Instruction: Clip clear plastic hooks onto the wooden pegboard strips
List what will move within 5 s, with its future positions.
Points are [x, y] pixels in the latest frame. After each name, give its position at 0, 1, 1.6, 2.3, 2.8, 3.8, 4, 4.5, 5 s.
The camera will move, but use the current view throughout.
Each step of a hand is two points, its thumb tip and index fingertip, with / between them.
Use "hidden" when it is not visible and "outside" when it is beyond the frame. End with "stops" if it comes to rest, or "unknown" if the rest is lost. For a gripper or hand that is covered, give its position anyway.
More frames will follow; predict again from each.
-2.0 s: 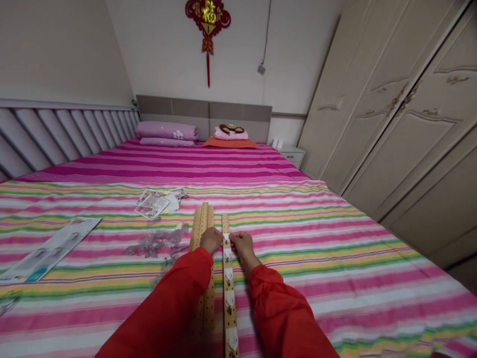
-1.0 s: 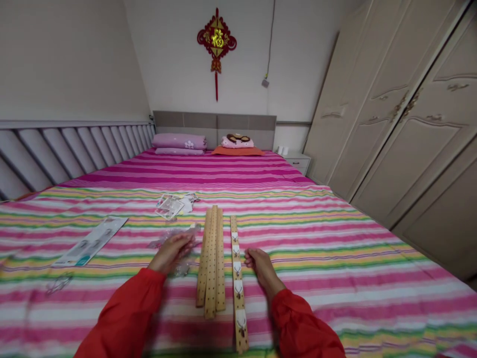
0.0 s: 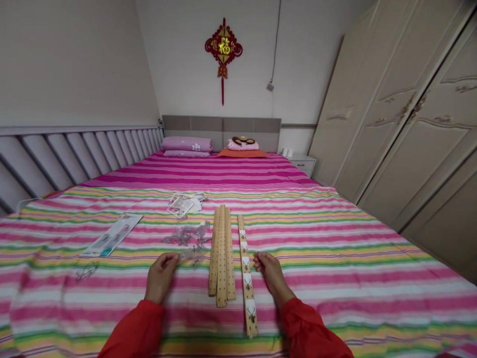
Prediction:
clear plastic hook: [181, 258] [228, 257] [239, 253] [243, 223] stops
left hand: [182, 255]/[178, 256] [225, 265]/[229, 254] [234, 252]/[235, 257] [242, 220]/[239, 221] unknown
right hand: [257, 251]/[256, 256] [236, 255]/[233, 250] [245, 250]/[246, 255] [246, 220]/[248, 221] [244, 221]/[246, 222] [244, 223]/[246, 224] [243, 222]/[246, 225] [253, 229]/[253, 235] [258, 254]/[259, 256]

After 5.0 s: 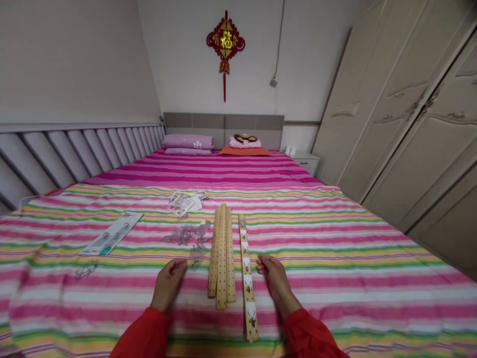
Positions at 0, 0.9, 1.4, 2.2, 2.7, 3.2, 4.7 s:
clear plastic hook: [191, 263] [203, 263] [235, 268] [240, 266] [241, 266] [242, 254] [242, 212]
left hand: [188, 263]/[185, 262] [200, 265]/[201, 260] [233, 268]/[230, 274] [239, 263]/[234, 253] [240, 260]/[241, 258] [238, 256]/[236, 254] [239, 215]/[239, 212]
right hand: [259, 255]/[260, 257] [253, 265]/[252, 265] [240, 272]/[238, 271] [243, 264]/[245, 266] [243, 263]/[243, 258] [248, 257]/[250, 242] [244, 213]/[246, 211]

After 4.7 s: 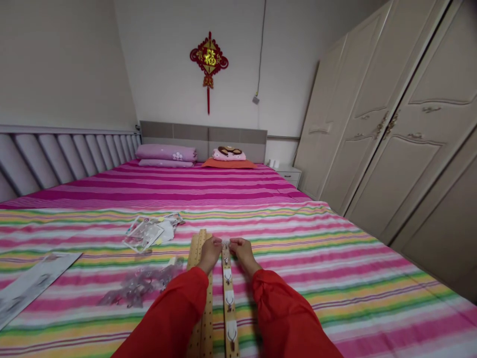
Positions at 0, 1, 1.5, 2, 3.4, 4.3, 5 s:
wooden pegboard strip with white hooks: [229, 296] [229, 296] [229, 296] [229, 296] [238, 317] [318, 299] [322, 312]
clear plastic hook: [227, 254] [227, 254] [227, 254] [227, 254] [230, 261] [295, 250] [292, 252]
clear plastic hook: [226, 244] [226, 246] [226, 248] [226, 248] [228, 254] [292, 242] [287, 243]
left hand: [222, 246]/[222, 242] [221, 247]/[221, 240] [222, 245]/[221, 242] [193, 308]/[194, 299] [149, 352]/[153, 337] stops
right hand: [228, 243]/[230, 241] [227, 246]/[229, 245] [232, 244]/[233, 250] [246, 294]/[248, 291] outside outside outside

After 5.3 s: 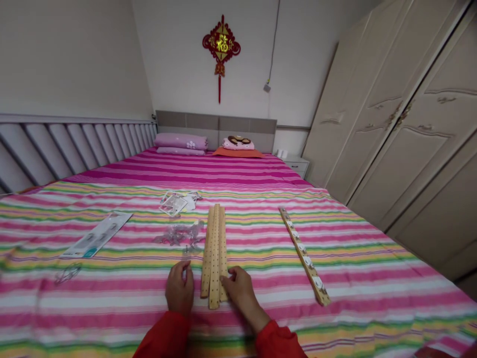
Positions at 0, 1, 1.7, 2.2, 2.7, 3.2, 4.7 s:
wooden pegboard strip: [224, 251] [238, 262] stops
clear plastic hook: hidden hidden [180, 254] [189, 265] [192, 267] [221, 264] [244, 283]
left hand: [188, 267]/[190, 263] [187, 266]/[183, 260] [181, 257]/[184, 256] [181, 276]/[185, 272] [181, 281]/[186, 278] [183, 289]/[187, 278] [231, 293]/[232, 285]
right hand: [224, 277]/[227, 275] [246, 285]/[245, 291] [250, 284]/[250, 294] [225, 278]/[222, 277] [202, 268]/[196, 273] [230, 264]/[229, 264] [253, 282]/[254, 290]

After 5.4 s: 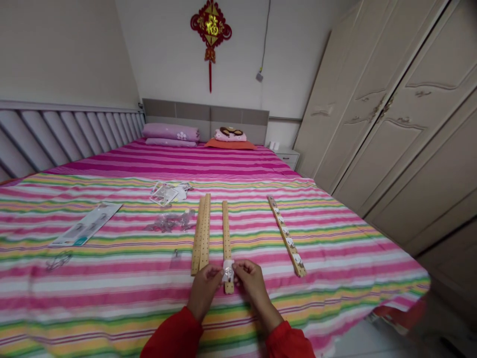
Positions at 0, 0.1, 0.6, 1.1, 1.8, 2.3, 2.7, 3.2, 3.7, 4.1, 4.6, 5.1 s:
clear plastic hook: [177, 255] [177, 255] [177, 255] [177, 255] [177, 255] [177, 255] [174, 253] [183, 253] [213, 265] [225, 262] [227, 257] [227, 254]
left hand: [228, 269]/[223, 274] [229, 270]/[224, 275] [229, 272]/[224, 277] [229, 273]/[225, 277] [223, 278]/[227, 267] [211, 267]/[212, 262] [179, 251]/[177, 247] [185, 250]/[185, 245] [218, 267]/[217, 265] [220, 267]/[221, 269] [226, 256]/[224, 257] [226, 254]/[225, 252]
right hand: [232, 263]/[233, 267] [232, 264]/[234, 269] [232, 266]/[235, 269] [232, 266]/[234, 270] [231, 267]/[234, 268] [237, 263]/[236, 269] [239, 261]/[238, 267] [228, 263]/[227, 268] [221, 279]/[212, 274] [231, 259]/[229, 262] [234, 248]/[235, 249] [231, 248]/[233, 248]

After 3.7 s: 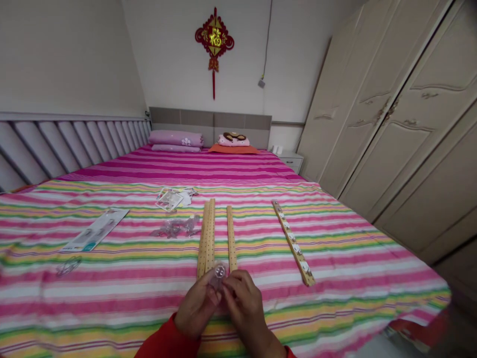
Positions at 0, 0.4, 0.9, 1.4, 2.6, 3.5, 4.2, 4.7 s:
clear plastic hook: [219, 272] [231, 269] [234, 265] stops
left hand: [225, 274]/[224, 272] [226, 274]/[227, 277] [233, 263]/[230, 264] [231, 261]/[230, 259] [230, 262]/[231, 259] [232, 262]/[231, 255] [195, 235]/[195, 231] [187, 232]/[187, 233]
right hand: [228, 287]/[219, 282] [238, 266]/[236, 269] [240, 255]/[241, 256] [237, 254]/[239, 255] [237, 256]/[238, 256] [236, 253]/[240, 256] [240, 253]/[241, 257] [241, 253]/[241, 256]

